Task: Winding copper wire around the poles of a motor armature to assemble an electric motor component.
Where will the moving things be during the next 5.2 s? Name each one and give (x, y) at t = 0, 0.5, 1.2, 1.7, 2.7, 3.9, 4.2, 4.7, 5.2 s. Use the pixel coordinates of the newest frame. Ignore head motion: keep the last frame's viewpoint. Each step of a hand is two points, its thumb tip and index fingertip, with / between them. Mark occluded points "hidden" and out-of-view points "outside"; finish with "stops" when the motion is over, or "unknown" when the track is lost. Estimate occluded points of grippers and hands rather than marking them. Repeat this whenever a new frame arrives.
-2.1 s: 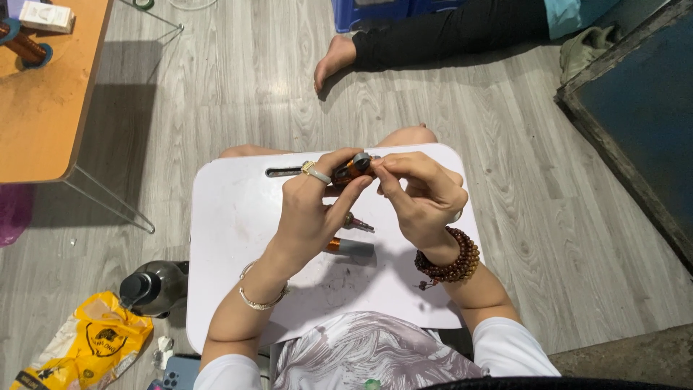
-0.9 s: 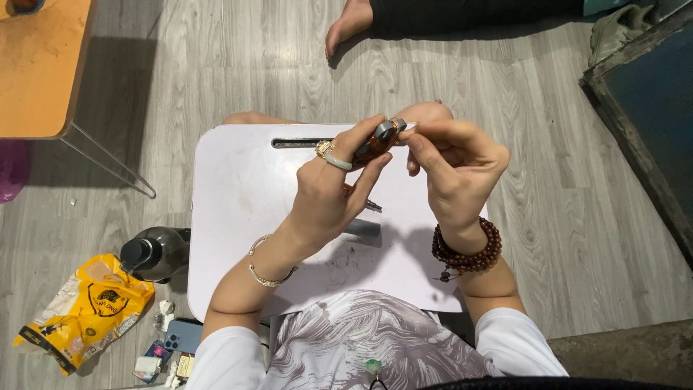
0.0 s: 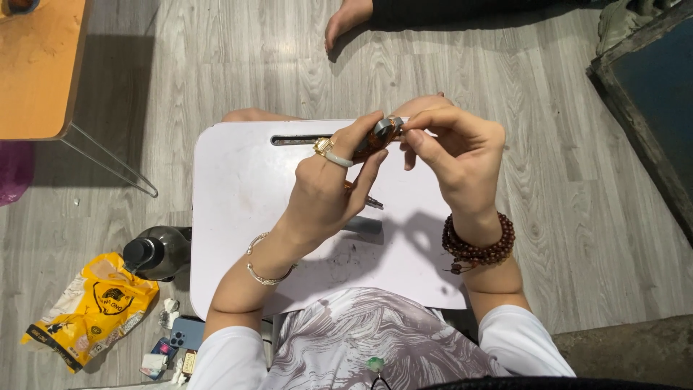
gray ringed armature with copper windings: (377, 136) (364, 143) (345, 142) (353, 149) (353, 145) (382, 149) (374, 153) (376, 161) (371, 155)
left hand: (380, 151)/(378, 114) (366, 159)/(370, 118) (347, 153)/(348, 117) (355, 167)/(358, 124) (359, 167)/(354, 119) (382, 164)/(380, 122) (376, 169)/(375, 126) (379, 180)/(385, 139) (375, 171)/(377, 128)
right hand: (404, 127)/(404, 121) (391, 143)/(386, 145) (450, 110)/(455, 115) (398, 153)/(401, 148) (436, 132)/(435, 117) (418, 151)/(432, 134) (407, 155)/(416, 151) (420, 135)/(415, 130) (407, 153)/(409, 154)

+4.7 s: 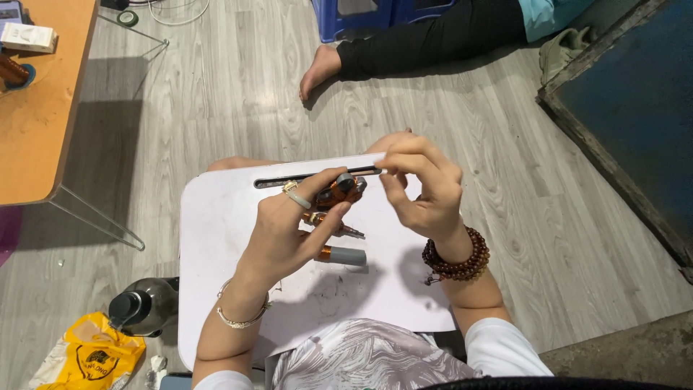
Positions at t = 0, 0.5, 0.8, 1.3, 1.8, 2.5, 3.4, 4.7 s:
gray ringed armature with copper windings: (340, 191) (336, 186) (333, 184) (334, 177) (335, 174) (350, 173) (348, 183) (352, 190)
left hand: (346, 208)/(345, 171) (341, 200)/(338, 162) (339, 199)/(335, 162) (344, 190)/(333, 153) (345, 185)/(328, 150) (354, 180)/(344, 159) (355, 197)/(341, 160) (359, 205)/(353, 166)
right hand: (375, 165)/(370, 161) (369, 181)/(369, 182) (369, 183)/(365, 184) (379, 174)/(383, 168) (378, 182)/(401, 157) (375, 168)/(378, 167) (370, 186)/(378, 189) (375, 181)/(376, 185)

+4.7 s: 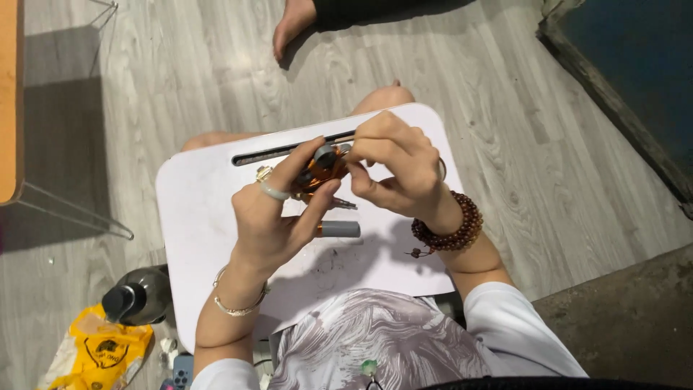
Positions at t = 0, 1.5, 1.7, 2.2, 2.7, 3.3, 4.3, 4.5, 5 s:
gray ringed armature with copper windings: (324, 167) (318, 161) (320, 159) (316, 161) (319, 163) (306, 147) (275, 144) (290, 165) (288, 164)
left hand: (334, 183)/(321, 140) (329, 176)/(312, 135) (330, 176)/(312, 133) (325, 179)/(309, 135) (328, 178)/(314, 138) (313, 163)/(293, 118) (278, 161)/(254, 136) (307, 172)/(291, 151) (304, 169)/(297, 147)
right hand: (348, 155)/(350, 160) (340, 157)/(347, 151) (342, 152)/(346, 152) (338, 158)/(338, 152) (337, 158)/(339, 157) (349, 175)/(356, 176) (339, 117)/(338, 116) (388, 67)/(386, 71) (441, 64)/(456, 28)

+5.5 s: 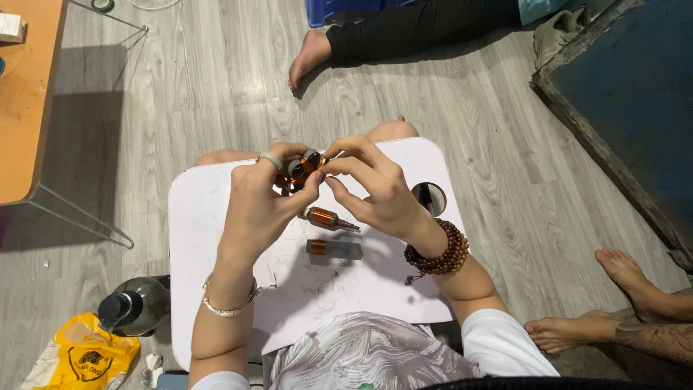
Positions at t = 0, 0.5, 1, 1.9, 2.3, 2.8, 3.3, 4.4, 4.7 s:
thin copper wire strand: hidden hidden hidden hidden hidden (349, 142) (359, 127) hidden hidden
left hand: (319, 174)/(310, 157) (315, 172)/(308, 154) (300, 163)/(307, 134) (312, 173)/(307, 141) (322, 174)/(307, 145) (317, 169)/(305, 144) (307, 171)/(290, 144) (316, 178)/(307, 146) (322, 177)/(317, 152)
right hand: (328, 177)/(321, 171) (323, 171)/(322, 168) (331, 172)/(325, 150) (334, 172)/(344, 173) (341, 155)/(342, 155) (359, 120)/(365, 128) (386, 96)/(387, 103) (341, 165)/(339, 155) (332, 173)/(327, 168)

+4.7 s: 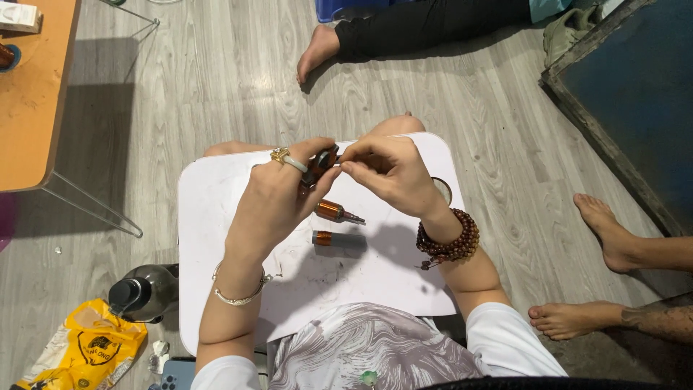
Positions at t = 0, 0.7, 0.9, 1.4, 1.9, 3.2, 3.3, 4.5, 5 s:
gray ringed armature with copper windings: (321, 165) (299, 182) (294, 185) (285, 170) (305, 166) (311, 169) (311, 169) (308, 175) (295, 175)
thin copper wire strand: hidden (339, 165) (344, 168) (343, 171) hidden hidden hidden (347, 146) (355, 135)
left hand: (334, 169)/(330, 144) (335, 200)/(315, 181) (325, 202)/(322, 176) (310, 188)/(296, 154) (320, 172)/(314, 149) (325, 172)/(324, 151) (325, 172)/(323, 151) (320, 175)/(322, 158) (309, 175)/(309, 156)
right hand: (344, 165)/(339, 161) (358, 164)/(357, 165) (369, 158)/(368, 159) (369, 170)/(370, 162) (336, 178)/(332, 154) (332, 176)/(337, 179) (333, 175)/(337, 179) (360, 128)/(366, 135) (385, 107)/(387, 111)

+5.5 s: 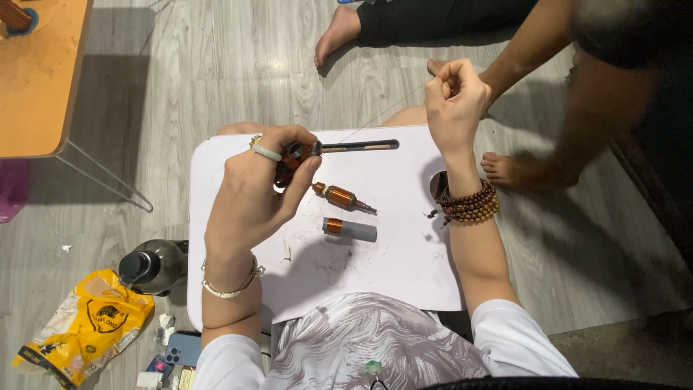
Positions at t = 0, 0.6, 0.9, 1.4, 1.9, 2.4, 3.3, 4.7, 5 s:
gray ringed armature with copper windings: (297, 159) (279, 161) (332, 157) (330, 155) (324, 154) (324, 158) (330, 143) (282, 153) (263, 152)
thin copper wire strand: (379, 118) hidden hidden hidden hidden (353, 165) hidden (361, 122) (360, 115)
left hand: (317, 161)/(310, 139) (299, 160)/(292, 142) (348, 162)/(346, 142) (348, 158)/(344, 135) (349, 157)/(348, 135) (345, 187)/(342, 144) (352, 156)/(343, 126) (315, 168)/(289, 131) (298, 164)/(270, 130)
right hand: (437, 79)/(437, 84) (481, 60)/(485, 56) (370, 163)/(360, 138) (356, 157)/(352, 155) (353, 171)/(353, 167) (368, 162)/(368, 156) (359, 153)/(359, 151) (403, 102)/(400, 102) (416, 87)/(414, 89)

